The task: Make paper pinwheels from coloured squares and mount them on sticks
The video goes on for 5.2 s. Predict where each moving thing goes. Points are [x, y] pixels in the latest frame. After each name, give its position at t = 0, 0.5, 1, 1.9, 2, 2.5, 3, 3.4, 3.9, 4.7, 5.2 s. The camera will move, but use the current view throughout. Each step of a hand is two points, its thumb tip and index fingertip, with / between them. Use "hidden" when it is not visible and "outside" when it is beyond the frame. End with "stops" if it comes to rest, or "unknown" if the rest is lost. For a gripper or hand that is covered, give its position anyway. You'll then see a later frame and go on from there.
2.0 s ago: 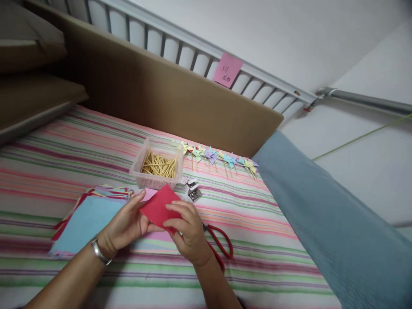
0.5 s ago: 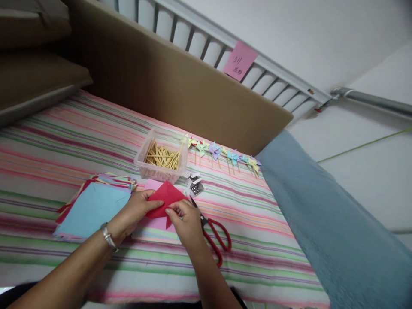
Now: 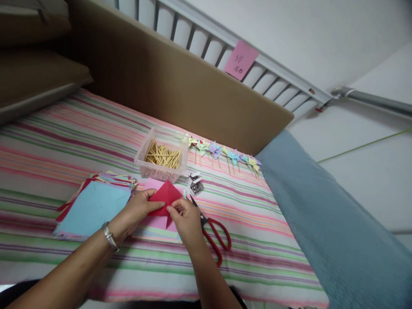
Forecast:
red paper square (pinwheel): [166, 201] [166, 203] [171, 215] [170, 201] [170, 201] [158, 193] [158, 193] [165, 196] [166, 198] [176, 217] [180, 213]
left hand: [168, 203]/[164, 201] [167, 206]/[165, 199] [170, 218]/[169, 212] [172, 202]/[173, 201] [172, 202]/[172, 201] [160, 192]/[158, 194] [160, 193]/[159, 193] [167, 200]/[164, 201] [169, 205]/[166, 206] [172, 227]/[170, 228] [173, 208]/[173, 207]
right hand: [170, 207]/[170, 210] [173, 206]/[171, 205] [171, 218]/[170, 196] [172, 201]/[179, 191] [172, 202]/[177, 191] [181, 206]/[173, 198] [175, 210]/[165, 209] [170, 208]/[168, 207] [171, 208]/[169, 210] [175, 223]/[174, 195] [178, 213]/[179, 194]

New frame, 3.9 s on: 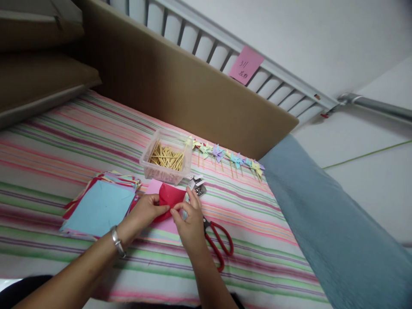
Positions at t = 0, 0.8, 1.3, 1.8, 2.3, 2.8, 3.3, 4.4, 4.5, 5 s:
red paper square (pinwheel): [170, 200] [179, 219] [184, 215] [176, 205] [165, 198] [161, 196] [168, 203] [171, 207] [172, 213] [178, 216]
left hand: [173, 207]/[170, 207] [176, 228]/[173, 230] [177, 210]/[176, 209] [178, 205]/[179, 205] [168, 195]/[165, 196] [164, 192]/[161, 196] [173, 205]/[170, 204] [172, 209]/[172, 209] [173, 216]/[173, 217] [175, 218]/[173, 215]
right hand: [175, 210]/[173, 211] [178, 225]/[178, 197] [181, 215]/[183, 196] [178, 203]/[183, 195] [184, 206]/[183, 192] [176, 214]/[169, 211] [174, 212]/[171, 211] [184, 206]/[191, 190] [181, 212]/[182, 194] [181, 218]/[176, 202]

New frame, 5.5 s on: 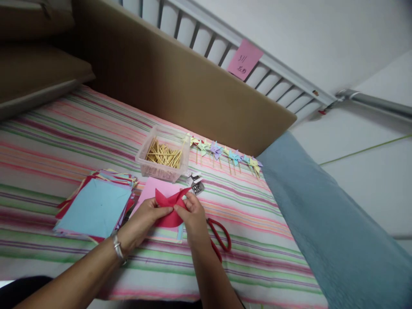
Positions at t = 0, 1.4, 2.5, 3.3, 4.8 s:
red paper square (pinwheel): [171, 208] [156, 194] [164, 204] stops
left hand: [177, 207]/[177, 204] [159, 192]/[158, 192] [170, 206]/[171, 203] [169, 207]/[169, 206] [171, 207]/[173, 205]
right hand: [174, 204]/[180, 191] [171, 211]/[165, 208] [171, 210]/[169, 211] stops

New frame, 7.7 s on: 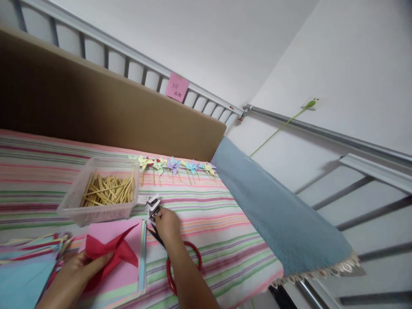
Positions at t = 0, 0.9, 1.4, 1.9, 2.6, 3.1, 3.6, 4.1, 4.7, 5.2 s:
red paper square (pinwheel): [112, 252] [90, 241] [82, 241] [84, 240] [98, 248] [102, 248] [104, 248] [103, 249] [105, 251] [108, 250]
metal thumbtack: hidden hidden [123, 251] [118, 250] [111, 250] [109, 251] [111, 251] [108, 252] [112, 250] [116, 249]
left hand: [117, 250]/[117, 248] [94, 240]/[91, 246] [88, 237]/[85, 242] [90, 238]/[86, 242] [106, 243]/[107, 240] [110, 246]/[111, 245] [111, 246]/[115, 242] [110, 247]/[114, 242] [113, 248]/[115, 246] [114, 248]/[117, 244]
right hand: [159, 215]/[157, 217] [137, 239]/[135, 243] [137, 239]/[129, 243] [128, 248]/[121, 253] [115, 248]/[111, 251] [114, 251]/[108, 253] [114, 251]/[110, 252] [114, 250]/[111, 252] [116, 249]/[116, 251] [117, 247]/[120, 247]

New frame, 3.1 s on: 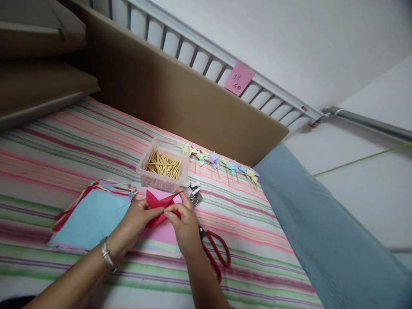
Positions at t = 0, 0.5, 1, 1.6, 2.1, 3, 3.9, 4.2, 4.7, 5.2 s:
red paper square (pinwheel): [161, 207] [162, 208] [161, 208] [162, 210] [165, 210] [164, 210] [157, 205] [121, 173] [95, 163] [96, 160]
left hand: [167, 208]/[167, 208] [168, 209]/[169, 207] [167, 208]/[169, 206] [169, 211]/[169, 210] [171, 211]/[171, 209] [170, 210]/[170, 207] [160, 205]/[158, 205] [124, 175]/[122, 173] [101, 167]/[93, 160] [102, 163]/[95, 158]
right hand: [167, 213]/[164, 213] [167, 213]/[165, 212] [169, 212]/[167, 213] [169, 212]/[169, 214] [170, 211]/[171, 212] [170, 210]/[171, 209] [186, 209]/[189, 207] [171, 228]/[173, 226] [170, 174]/[165, 172] [153, 163]/[152, 165]

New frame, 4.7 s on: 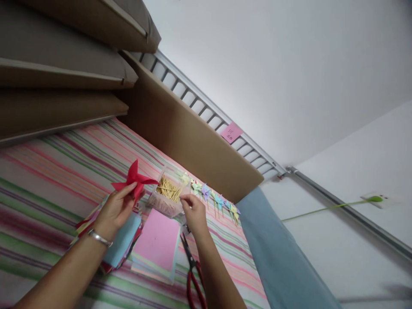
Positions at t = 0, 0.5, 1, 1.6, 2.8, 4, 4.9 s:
red paper square (pinwheel): [135, 182] [134, 179] [150, 192] [174, 238] [178, 243] [179, 242] [174, 236]
wooden stick: hidden hidden [187, 230] [189, 250] [181, 239] [182, 237] hidden
left hand: [137, 185]/[136, 180] [136, 182]/[136, 178] [151, 195]/[150, 191] [177, 236]/[174, 239] [176, 235]/[179, 237] [178, 234]/[180, 237] [173, 231]/[172, 231]
right hand: [183, 200]/[178, 198] [162, 187]/[162, 188] [192, 213]/[190, 215] [187, 238]/[187, 239] [182, 238]/[179, 239] stops

